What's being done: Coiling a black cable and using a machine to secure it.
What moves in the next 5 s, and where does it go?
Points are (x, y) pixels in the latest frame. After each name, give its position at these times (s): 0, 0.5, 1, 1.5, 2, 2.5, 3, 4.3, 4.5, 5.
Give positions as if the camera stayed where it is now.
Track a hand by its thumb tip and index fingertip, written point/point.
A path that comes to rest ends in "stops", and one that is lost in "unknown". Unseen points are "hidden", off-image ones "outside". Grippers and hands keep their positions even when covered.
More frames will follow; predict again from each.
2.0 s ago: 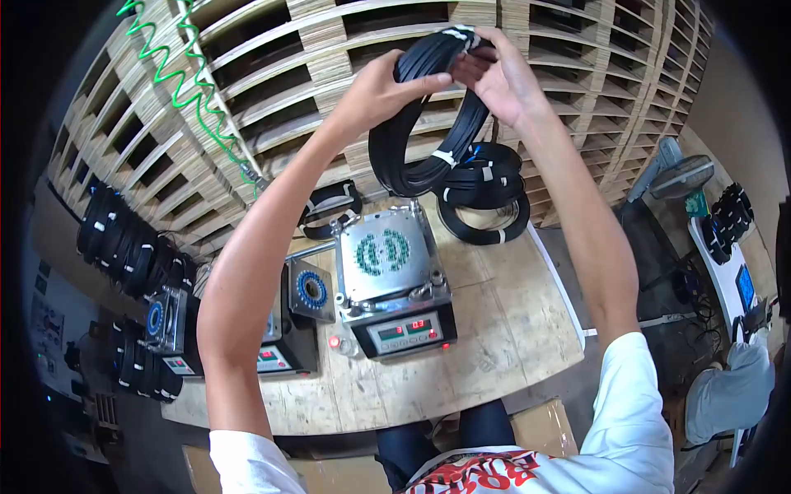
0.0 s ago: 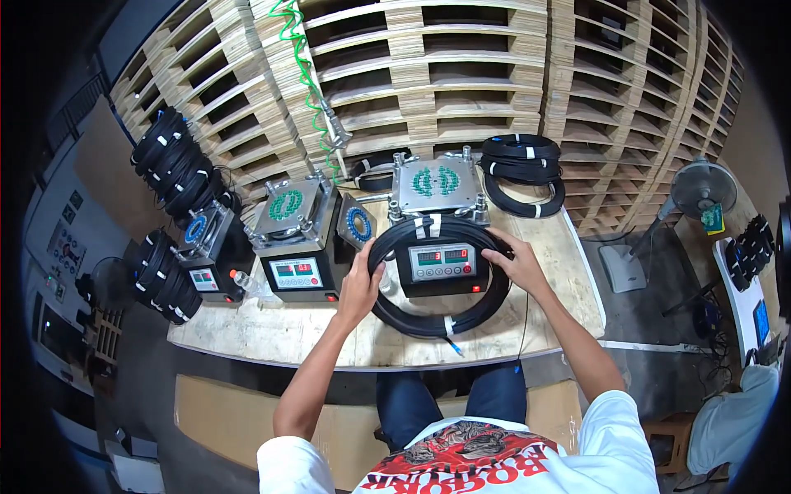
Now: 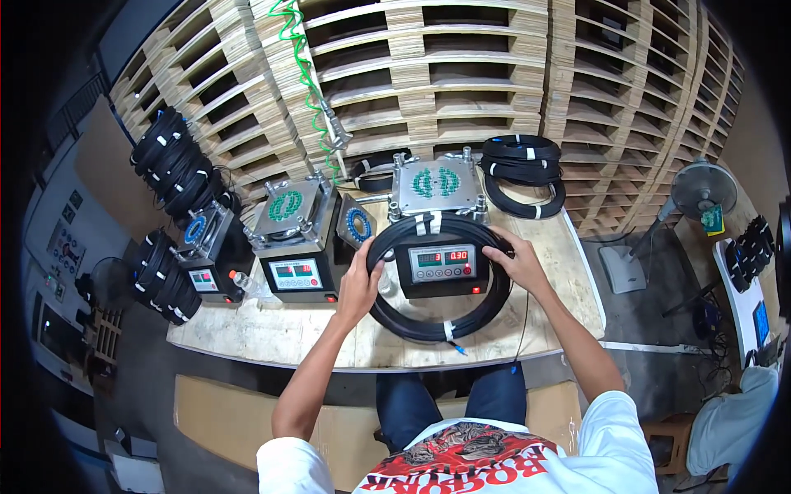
coiled black cable with white tape and blue connectors: (439, 277) (441, 237) (443, 237) (446, 239) (441, 240) (445, 237) (444, 240) (443, 235) stops
left hand: (380, 262)/(370, 237) (383, 207)/(380, 185) (382, 206)/(385, 190) (384, 207)/(388, 191) (359, 260)/(352, 237) (380, 319)/(389, 301) (379, 308)/(383, 294) (447, 255)/(451, 246) (448, 263)/(452, 255) (448, 266)/(451, 258)
right hand: (486, 251)/(488, 230) (492, 185)/(495, 177) (491, 188)/(490, 181) (493, 209)/(494, 187) (536, 257)/(539, 229) (508, 311)/(505, 298) (491, 315)/(465, 304) (458, 267)/(441, 288) (462, 263)/(444, 290) (455, 268)/(445, 277)

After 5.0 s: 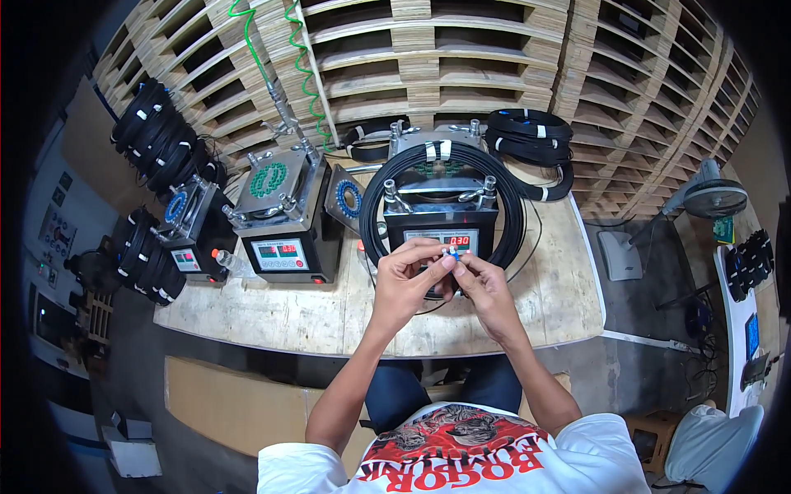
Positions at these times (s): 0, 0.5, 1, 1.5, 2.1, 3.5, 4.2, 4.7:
left hand: (448, 260)/(451, 250) (418, 236)/(424, 247) (455, 256)/(457, 253) (429, 229)/(433, 237) (257, 244)/(267, 245) (471, 266)/(469, 261) (345, 226)/(356, 220) (339, 128)/(344, 130)
right hand: (456, 264)/(443, 271) (452, 273)/(439, 281) (465, 271)/(453, 280) (459, 273)/(448, 282) (487, 267)/(476, 274) (477, 272)/(479, 262) (536, 215)/(533, 193) (524, 147)/(516, 134)

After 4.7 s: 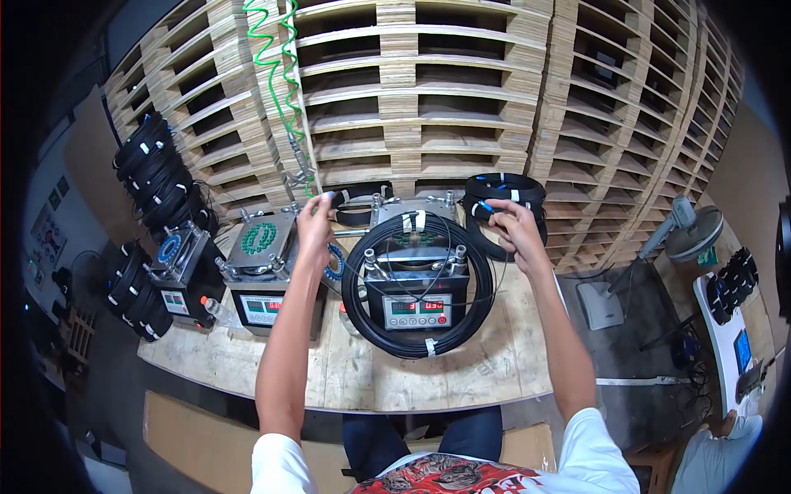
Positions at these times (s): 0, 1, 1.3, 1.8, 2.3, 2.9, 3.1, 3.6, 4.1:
left hand: (329, 197)/(333, 198) (389, 201)/(384, 200) (387, 200)/(384, 197) (390, 201)/(384, 197) (404, 204)/(399, 200) (406, 211)/(407, 206) (403, 214)/(405, 209) (412, 210)/(412, 206) (411, 197)/(413, 200)
right hand: (496, 216)/(489, 204) (436, 207)/(428, 205) (433, 210)/(428, 207) (430, 216)/(426, 211) (429, 215)/(427, 209) (436, 221)/(435, 214) (438, 219)/(434, 211) (442, 217)/(438, 212) (445, 186)/(447, 183)

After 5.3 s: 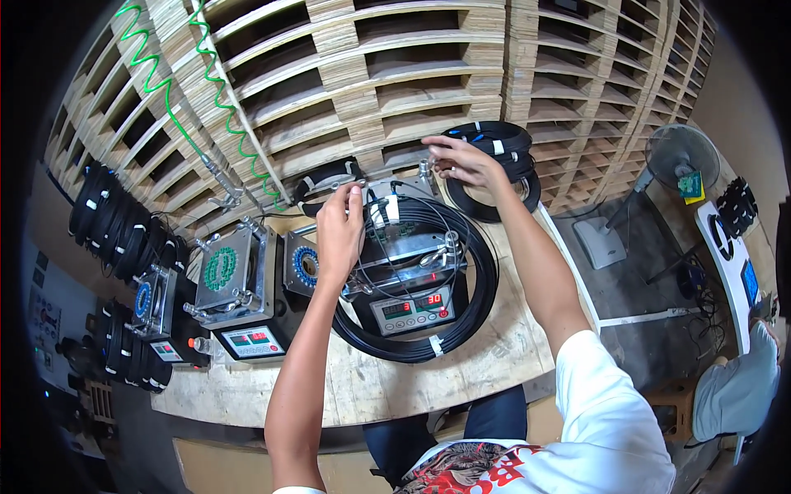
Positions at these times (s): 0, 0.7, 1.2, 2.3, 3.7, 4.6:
left hand: (358, 188)/(357, 187) (367, 194)/(362, 170) (362, 173)/(353, 180) (336, 171)/(341, 185) (343, 279)/(337, 277) (339, 282)/(330, 285)
right hand: (429, 153)/(424, 149) (445, 152)/(444, 141) (439, 210)/(433, 187) (443, 201)/(444, 173) (456, 195)/(450, 180) (487, 226)/(485, 209)

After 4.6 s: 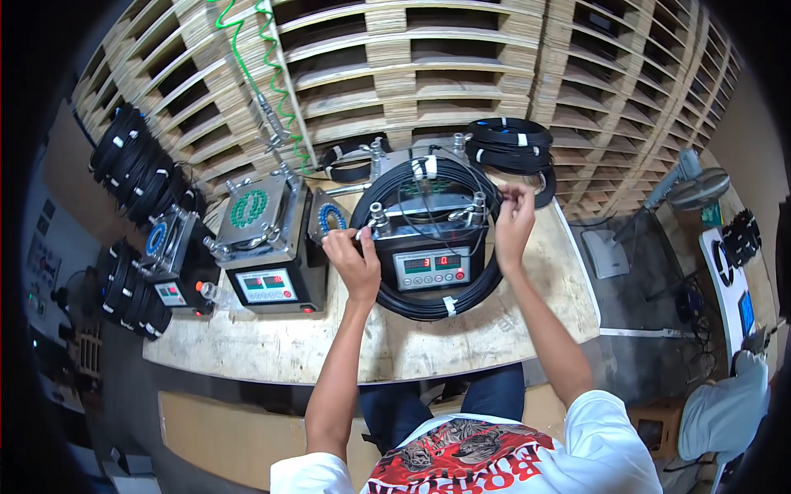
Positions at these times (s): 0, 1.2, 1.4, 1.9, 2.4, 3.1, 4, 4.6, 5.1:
left hand: (362, 232)/(353, 234) (361, 221)/(348, 205) (361, 224)/(349, 207) (360, 224)/(349, 206) (360, 222)/(349, 206) (361, 219)/(349, 202) (326, 223)/(339, 212) (347, 220)/(353, 222) (364, 234)/(355, 232)
right hand: (504, 199)/(504, 184) (498, 221)/(502, 212) (496, 220)/(498, 214) (494, 215)/(498, 214) (489, 217)/(495, 218) (449, 278)/(457, 255) (499, 235)/(511, 224) (512, 207)/(503, 208) (489, 220)/(496, 210)

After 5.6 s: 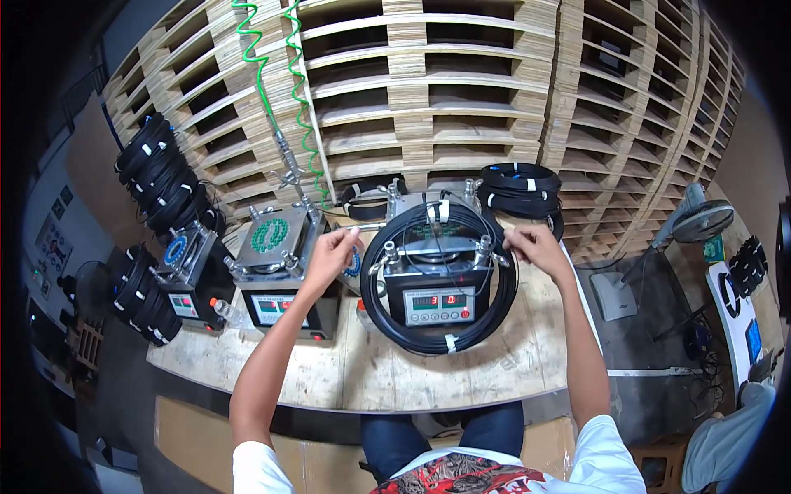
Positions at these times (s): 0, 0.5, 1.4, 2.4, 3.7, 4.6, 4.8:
left hand: (357, 230)/(361, 249) (386, 179)/(388, 193) (405, 178)/(384, 181) (407, 186)/(381, 188) (400, 197)/(385, 185) stops
right hand: (506, 230)/(505, 242) (479, 179)/(478, 188) (475, 173)/(476, 179) (496, 178)/(478, 183) (471, 187)/(472, 187) (475, 180)/(474, 191) (475, 178)/(475, 183)

